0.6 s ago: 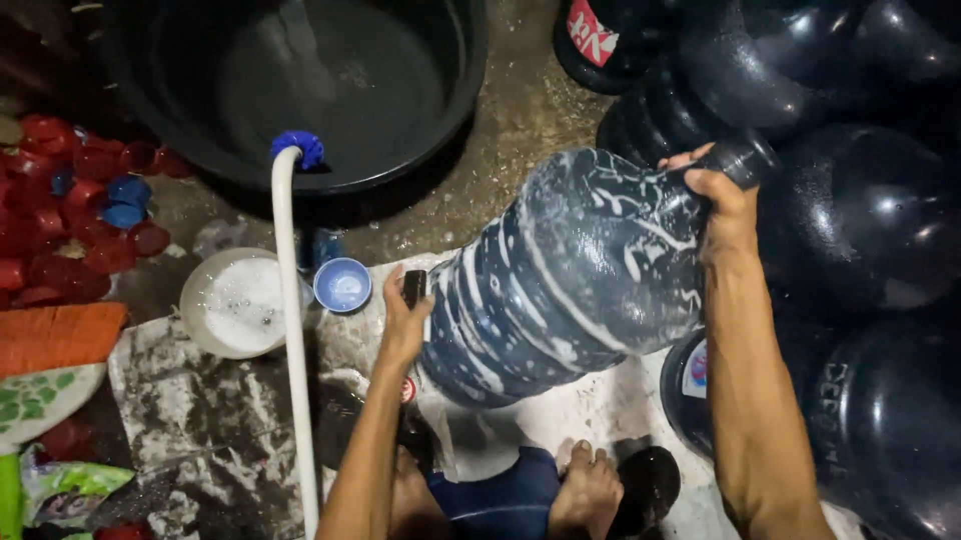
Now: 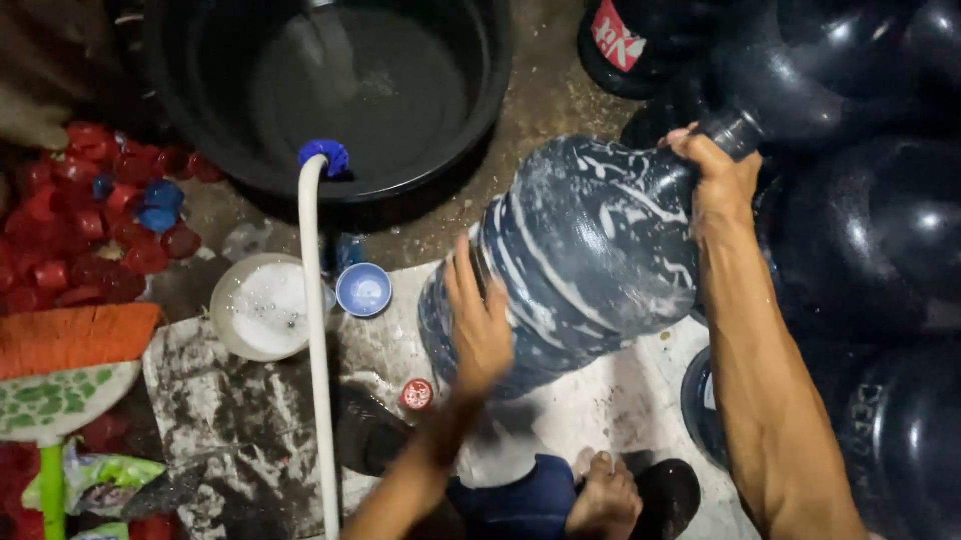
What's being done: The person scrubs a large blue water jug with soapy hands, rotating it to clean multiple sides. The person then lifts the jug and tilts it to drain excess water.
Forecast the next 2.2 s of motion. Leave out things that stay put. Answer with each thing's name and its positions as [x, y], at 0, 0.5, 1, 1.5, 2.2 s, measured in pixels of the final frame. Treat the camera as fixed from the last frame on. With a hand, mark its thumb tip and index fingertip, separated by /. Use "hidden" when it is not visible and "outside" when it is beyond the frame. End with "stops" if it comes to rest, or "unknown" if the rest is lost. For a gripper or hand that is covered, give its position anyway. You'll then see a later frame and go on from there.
large soapy blue water jug: [578, 258] [567, 261] [555, 261] [524, 244] [545, 235]
small dark scrubbing sponge: [480, 270] [523, 319] [503, 310] [250, 305] hidden
left hand: [497, 282]/[466, 237] [533, 321]/[507, 278] [516, 309]/[481, 266] [258, 316]/[245, 293] [325, 339]/[295, 300]
right hand: [671, 143]/[681, 132] [667, 145]/[682, 136] [662, 162]/[677, 166] [551, 187]/[576, 173] [563, 195]/[590, 173]

